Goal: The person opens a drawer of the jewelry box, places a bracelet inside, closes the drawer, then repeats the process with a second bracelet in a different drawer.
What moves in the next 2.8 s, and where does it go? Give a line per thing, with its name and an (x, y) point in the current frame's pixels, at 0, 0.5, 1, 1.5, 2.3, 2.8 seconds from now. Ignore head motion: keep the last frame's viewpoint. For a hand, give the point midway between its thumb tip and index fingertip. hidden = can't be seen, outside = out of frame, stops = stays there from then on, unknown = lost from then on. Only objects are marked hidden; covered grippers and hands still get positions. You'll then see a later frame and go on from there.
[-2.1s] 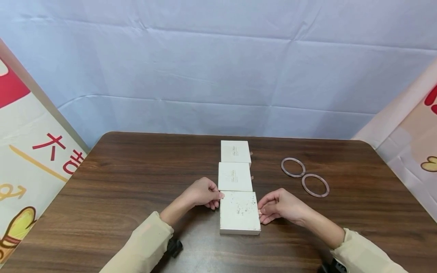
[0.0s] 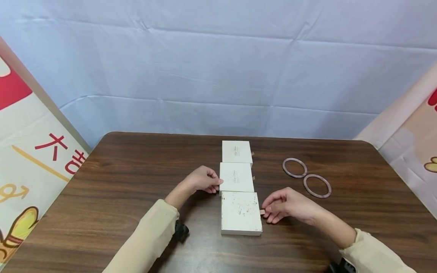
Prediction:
right hand: (269, 209) (270, 190) (267, 176) (262, 171) (257, 177) (258, 178)

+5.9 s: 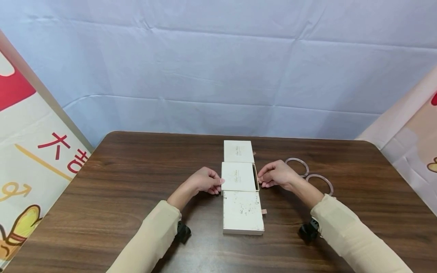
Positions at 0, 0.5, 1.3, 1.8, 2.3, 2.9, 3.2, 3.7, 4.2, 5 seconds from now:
cream jewelry box drawer with black lining: (256, 177) (256, 177) (257, 178) (259, 178) (261, 179) (264, 179) (265, 179) (266, 179) stops
right hand: (264, 177) (265, 178) (267, 177) (270, 177) (273, 177) (279, 177) (281, 178) (283, 178) (284, 177) (287, 177)

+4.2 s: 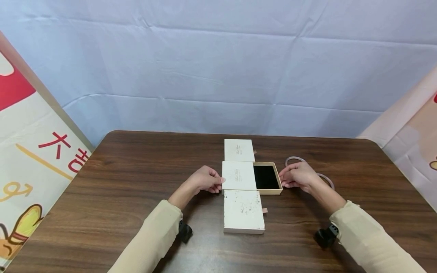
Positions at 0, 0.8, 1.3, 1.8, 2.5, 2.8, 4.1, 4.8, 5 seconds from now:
right hand: (285, 176) (288, 176) (290, 177) (291, 177) (291, 178) (293, 174) (323, 162) (328, 171) (329, 172)

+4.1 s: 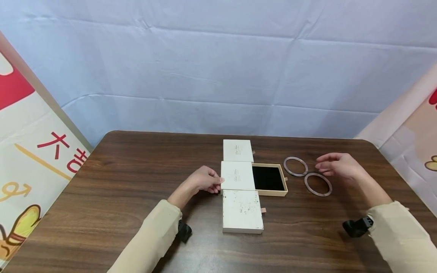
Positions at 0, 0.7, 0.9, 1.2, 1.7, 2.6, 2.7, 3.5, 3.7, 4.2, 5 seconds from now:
pale purple bangle bracelet: (318, 184) (318, 184) (318, 184) (319, 184) (317, 185) (317, 187) (316, 187) (313, 180) (313, 178) (304, 172) (287, 176)
right hand: (321, 163) (326, 171) (326, 172) (327, 175) (327, 179) (327, 182) (328, 182) (325, 174) (324, 171) (316, 165) (298, 167)

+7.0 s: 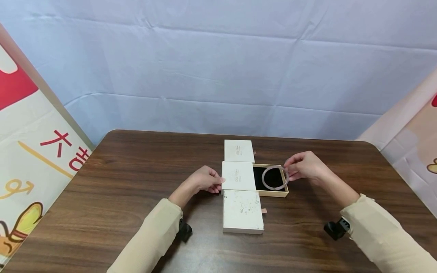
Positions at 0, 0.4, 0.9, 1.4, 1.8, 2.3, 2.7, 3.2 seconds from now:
right hand: (289, 169) (287, 170) (290, 170) (294, 172) (294, 176) (290, 179) stops

